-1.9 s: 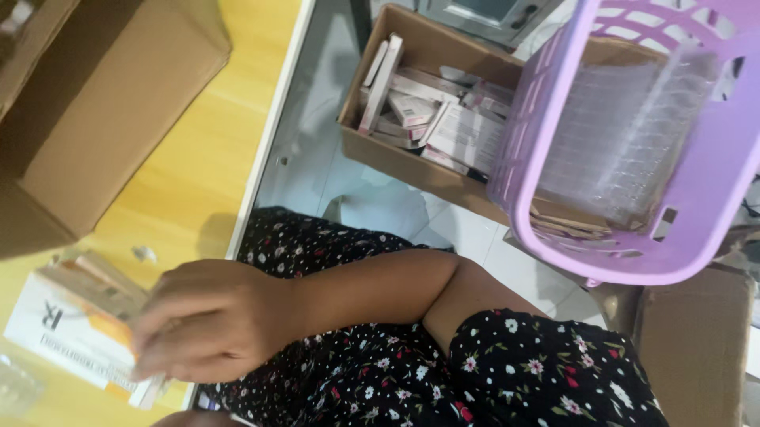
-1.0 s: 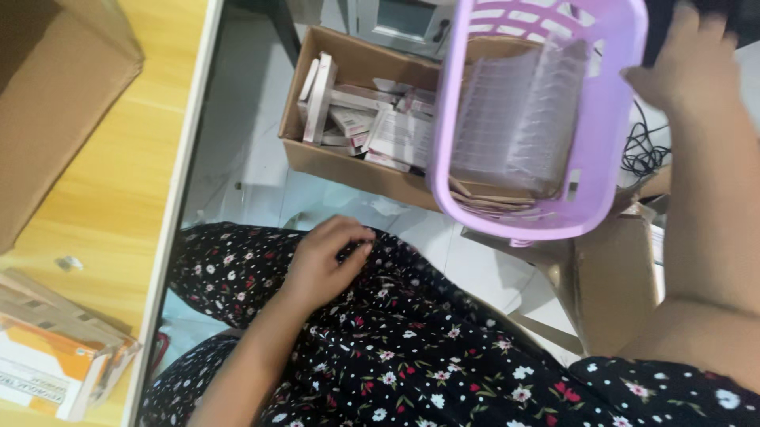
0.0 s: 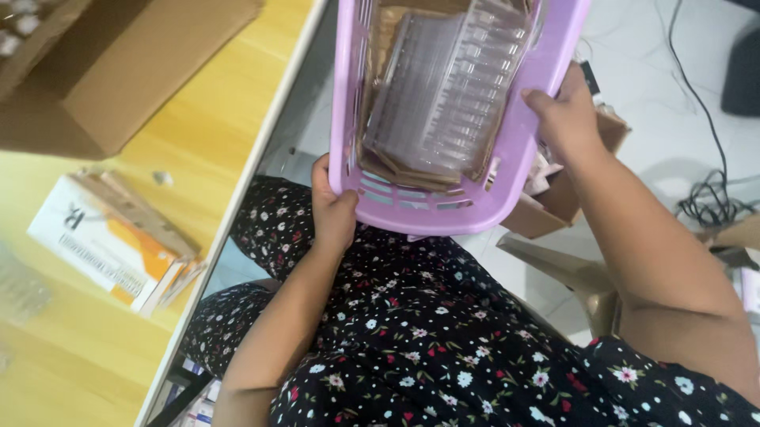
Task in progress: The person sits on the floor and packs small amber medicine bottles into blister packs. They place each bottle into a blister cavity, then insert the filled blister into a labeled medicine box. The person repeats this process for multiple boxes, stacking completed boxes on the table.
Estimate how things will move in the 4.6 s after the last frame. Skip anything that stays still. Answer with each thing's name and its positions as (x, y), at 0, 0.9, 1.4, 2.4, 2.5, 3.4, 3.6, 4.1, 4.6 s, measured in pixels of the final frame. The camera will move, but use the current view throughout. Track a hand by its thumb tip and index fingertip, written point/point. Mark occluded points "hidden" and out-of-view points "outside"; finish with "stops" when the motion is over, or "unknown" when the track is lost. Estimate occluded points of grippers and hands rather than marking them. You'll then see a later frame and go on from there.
purple plastic basket: (449, 101) (468, 115) (477, 120) (461, 115) (452, 113) (420, 104) (418, 110) stops
stack of clear plastic blister trays: (442, 89) (469, 134) (464, 145) (449, 101) stops
white and pink medicine box: (488, 126) (488, 126) (488, 126) (488, 126) (488, 126) (488, 126) (604, 76) (653, 102) (648, 97)
white and pink medicine box: hidden hidden hidden hidden hidden hidden hidden (559, 140) (595, 115)
left hand: (356, 197)/(344, 153) (353, 207)/(353, 170) (352, 206)/(353, 171) (350, 196)/(339, 161) (346, 194)/(336, 158) (336, 206)/(327, 180) (331, 207)/(319, 175) (336, 208)/(325, 170) (339, 207)/(328, 169)
right hand: (531, 95)/(549, 62) (468, 144)/(413, 105) (485, 157)/(437, 93) (521, 89)/(518, 53) (603, 75)/(624, 59) (595, 113)/(599, 104) (532, 168)/(535, 128) (633, 148)/(639, 140) (536, 161)/(558, 126)

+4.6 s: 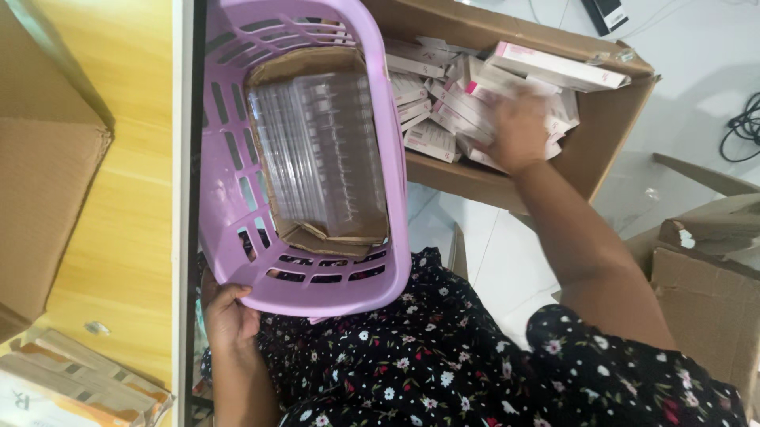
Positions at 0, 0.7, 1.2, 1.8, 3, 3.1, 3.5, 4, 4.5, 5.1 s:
purple plastic basket: (304, 154) (307, 149) (306, 147) (305, 152) (309, 149) (310, 151) (307, 150) (307, 153) (302, 155) (334, 185)
white and pink medicine box: (511, 93) (684, 72) (684, 72) (684, 72) (684, 72) (684, 72) (684, 72) (684, 72) (684, 72) hidden
pair of white and pink medicine boxes: hidden (502, 126) (482, 102) (542, 114) (451, 41) (455, 45) (515, 39) (576, 16) hidden hidden
left hand: (246, 290)/(227, 246) (246, 288)/(230, 245) (248, 288)/(229, 244) (247, 285)/(228, 242) (249, 291)/(227, 244) (250, 290)/(229, 240) (248, 288)/(231, 239) (249, 287)/(231, 237) (249, 284)/(230, 241) (315, 287)/(284, 244)
right hand: (472, 146)/(488, 97) (507, 122)/(516, 98) (498, 124)/(516, 76) (562, 100)/(572, 70) (489, 54)/(501, 23) (490, 55)/(503, 23) (552, 48)/(573, 4) (645, 35)/outside (454, 62)/(473, 28) (358, 101)/(353, 59)

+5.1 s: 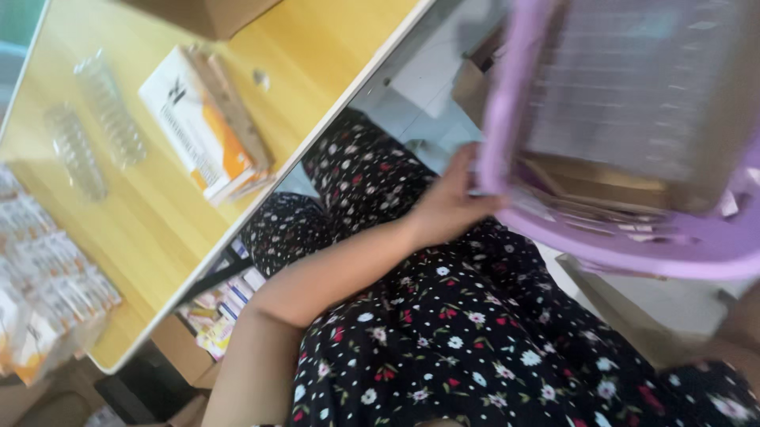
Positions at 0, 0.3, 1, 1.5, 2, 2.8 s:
purple plastic basket: (629, 125) (617, 163) (585, 301) outside stops
left hand: (497, 204)/(485, 152) (538, 225)/(543, 161) (314, 275)/(309, 228) (129, 378)/(101, 372) (118, 364)/(94, 358) (194, 245)/(161, 220)
right hand: (681, 68)/(707, 27) (529, 70)/(544, 26) unknown

